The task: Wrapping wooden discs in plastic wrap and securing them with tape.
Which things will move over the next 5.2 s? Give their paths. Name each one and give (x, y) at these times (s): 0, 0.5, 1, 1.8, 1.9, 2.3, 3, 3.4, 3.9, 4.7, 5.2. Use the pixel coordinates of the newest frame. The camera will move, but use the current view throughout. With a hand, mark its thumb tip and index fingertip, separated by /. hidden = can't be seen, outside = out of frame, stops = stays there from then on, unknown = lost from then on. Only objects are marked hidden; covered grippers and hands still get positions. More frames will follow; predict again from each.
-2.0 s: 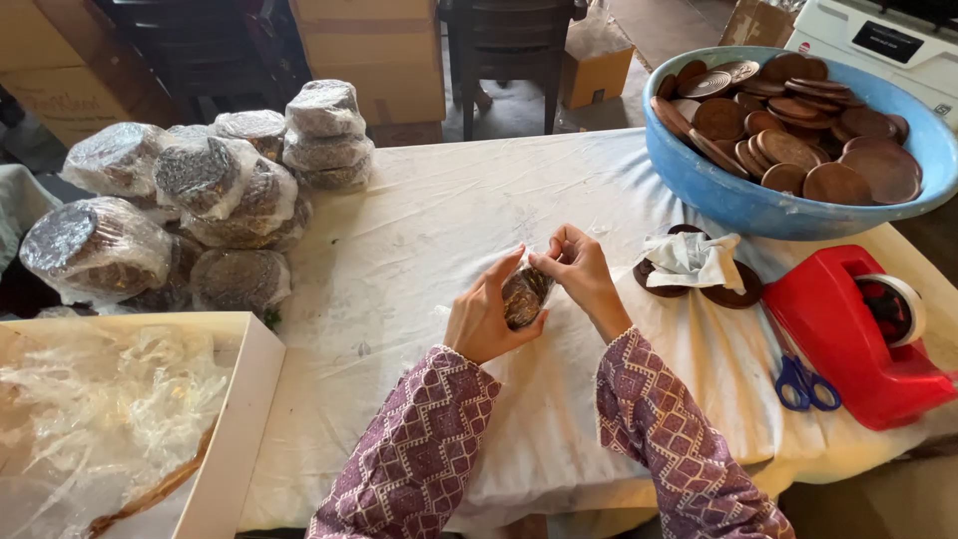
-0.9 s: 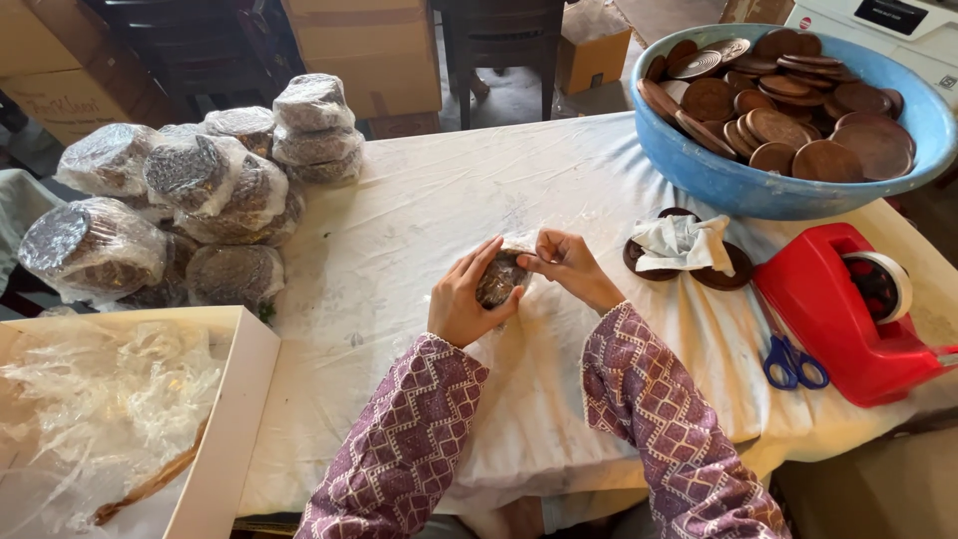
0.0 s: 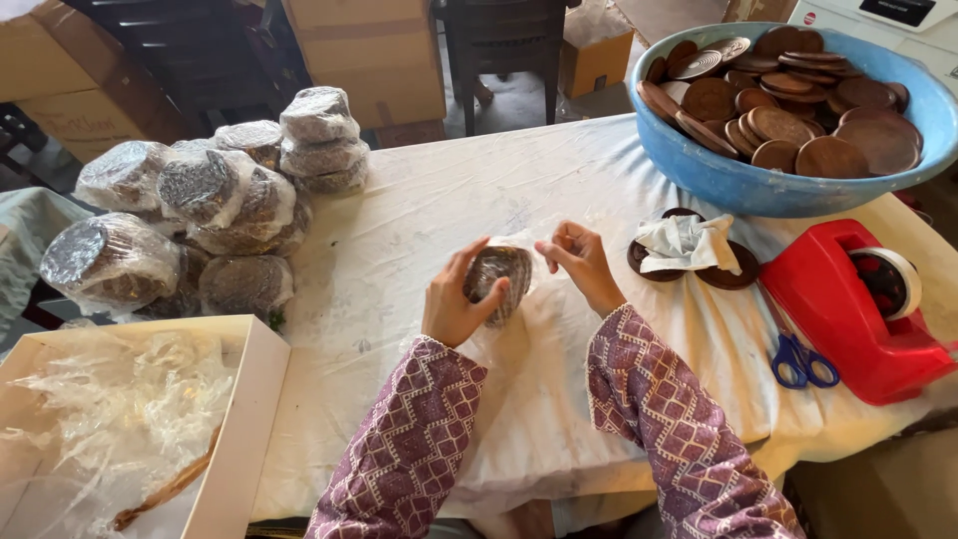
wooden disc stack in clear plastic wrap: (497, 280) (473, 263) (501, 248) (554, 212) (564, 207) (537, 213) (473, 253) (485, 263) (504, 255) (502, 248) (499, 244)
left hand: (506, 282)/(488, 236) (437, 253)/(423, 256) (458, 256)/(437, 248) (496, 300)/(469, 241) (442, 271)/(435, 259) (437, 245)/(500, 266) (460, 271)/(466, 255) (475, 268)/(476, 270) (456, 263)/(414, 236) (498, 288)/(503, 262) (517, 304)/(522, 287)
right hand: (537, 250)/(552, 257) (530, 239)/(535, 249) (517, 247)/(518, 237) (576, 218)/(565, 207) (584, 215)/(572, 204) (544, 249)/(583, 201) (539, 234)/(536, 218) (515, 257)/(513, 245) (524, 252)/(547, 223) (560, 323)/(536, 292) (570, 304)/(541, 282)

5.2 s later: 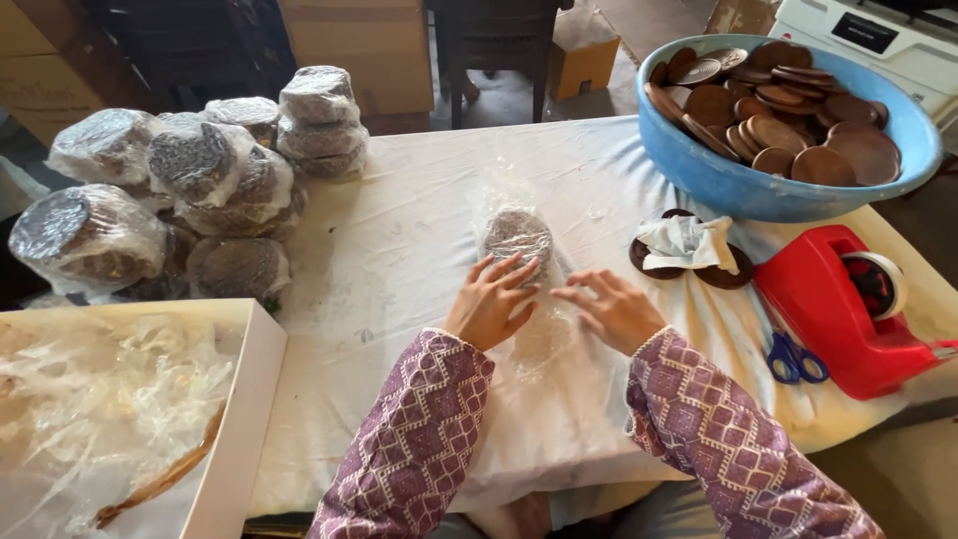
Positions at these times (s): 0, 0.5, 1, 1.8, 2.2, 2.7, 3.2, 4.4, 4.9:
left hand: (534, 306)/(538, 288) (529, 327)/(531, 307) (483, 300)/(478, 257) (523, 308)/(511, 278) (535, 344)/(516, 310) (517, 293)/(520, 288) (531, 318)/(521, 260) (526, 280)/(497, 262) (532, 285)/(528, 274)
right hand: (585, 307)/(559, 284) (550, 299)/(542, 292) (554, 291)/(552, 270) (546, 307)/(534, 293) (547, 314)/(538, 301) (551, 313)/(539, 303) (549, 299)/(544, 283) (572, 307)/(569, 304) (573, 312)/(569, 314)

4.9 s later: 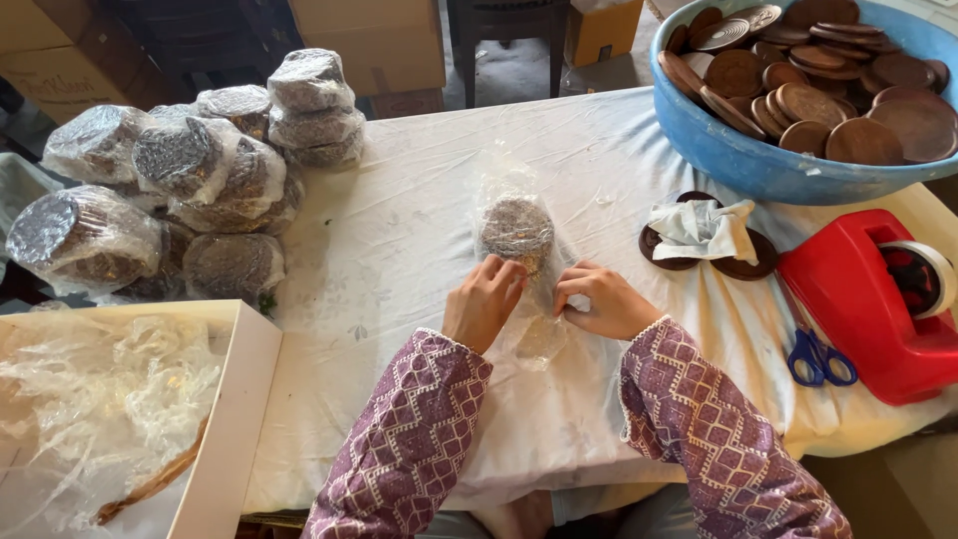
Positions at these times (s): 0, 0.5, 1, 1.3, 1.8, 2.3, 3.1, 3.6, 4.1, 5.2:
wooden disc stack in clear plastic wrap: (516, 235) (516, 237) (515, 235) (515, 236) (517, 238) (517, 239) (522, 242) (522, 253) stops
left hand: (522, 282)/(518, 271) (522, 300)/(517, 284) (506, 288)/(509, 262) (510, 300)/(512, 258) (487, 318)/(496, 288) (502, 298)/(505, 286) (512, 289)/(500, 275) (538, 325)/(530, 270) (525, 299)/(524, 274) (521, 299)/(478, 287)
right hand: (565, 312)/(560, 314) (549, 295)/(547, 288) (528, 291)/(526, 271) (528, 307)/(519, 295) (536, 316)/(520, 291) (538, 313)/(532, 291) (552, 286)/(542, 278) (548, 302)/(541, 296) (533, 306)/(534, 274) (536, 282)/(545, 257)

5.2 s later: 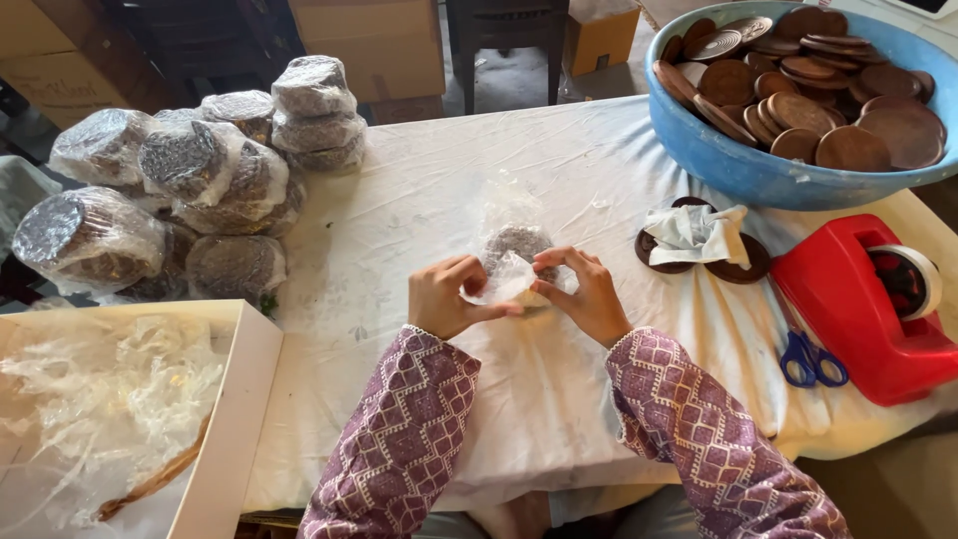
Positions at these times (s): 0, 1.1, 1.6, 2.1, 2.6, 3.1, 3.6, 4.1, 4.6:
left hand: (518, 302)/(475, 290) (510, 268)/(512, 261) (522, 273)/(488, 249) (511, 261)/(482, 234) (520, 264)/(483, 213) (519, 257)/(481, 224) (516, 256)/(486, 239) (526, 292)/(521, 249) (523, 279)/(514, 274)
right hand: (533, 284)/(541, 259) (533, 287)/(542, 262) (533, 287)/(545, 262) (532, 287)/(541, 261) (531, 288)/(544, 252) (531, 292)/(535, 274) stops

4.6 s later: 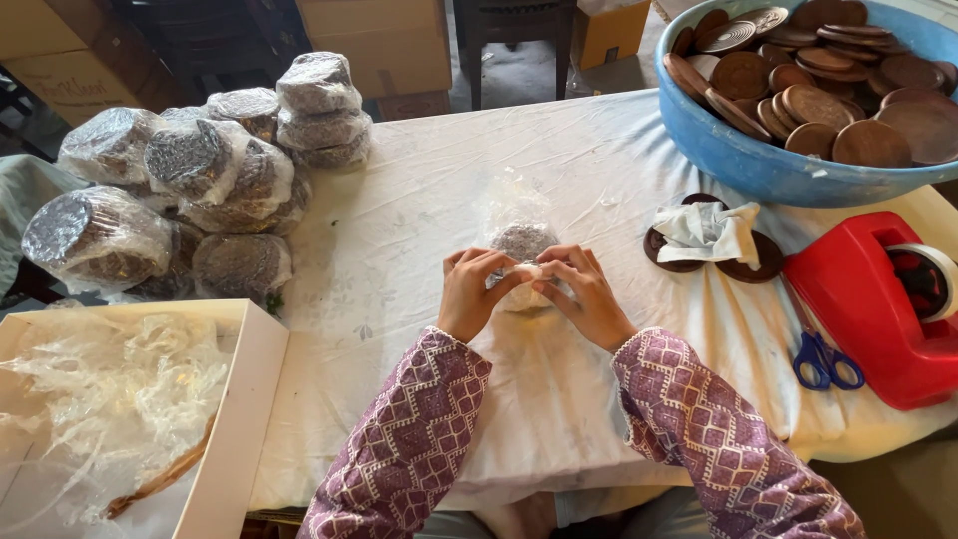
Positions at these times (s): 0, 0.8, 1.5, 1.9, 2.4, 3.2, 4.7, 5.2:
left hand: (526, 276)/(518, 271) (520, 270)/(515, 262) (490, 246)/(474, 242) (517, 277)/(518, 257) (510, 270)/(508, 260) (512, 256)/(480, 219) (547, 310)/(509, 259) (550, 307)/(513, 262)
right hand: (536, 289)/(538, 273) (537, 288)/(538, 274) (533, 286)/(521, 266) (536, 290)/(523, 265) (535, 276)/(523, 262) (541, 273)/(526, 260) outside outside

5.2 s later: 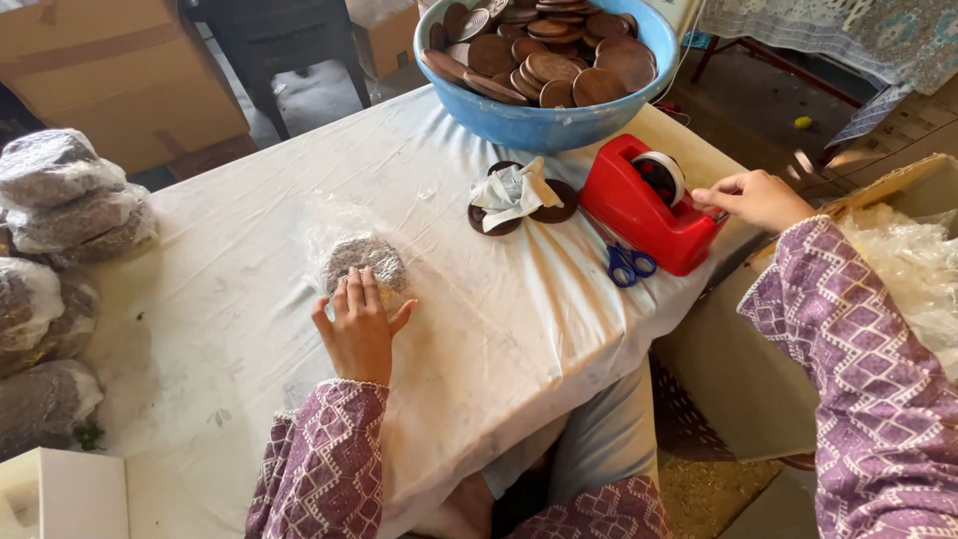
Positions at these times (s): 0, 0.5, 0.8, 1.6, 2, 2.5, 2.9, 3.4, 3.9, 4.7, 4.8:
piece of clear tape: hidden hidden hidden (735, 226) (731, 230) (724, 236) (775, 185) (480, 232) (351, 258) stops
right hand: (699, 195)/(704, 205) (715, 189)/(710, 192) (721, 179)/(716, 189) (745, 224)/(737, 229) (738, 227)/(734, 230) (733, 233)/(730, 234) (797, 171)/(782, 179) (507, 232)/(493, 231) (357, 263)/(353, 253) (353, 269)/(349, 256) (352, 270)/(348, 257)

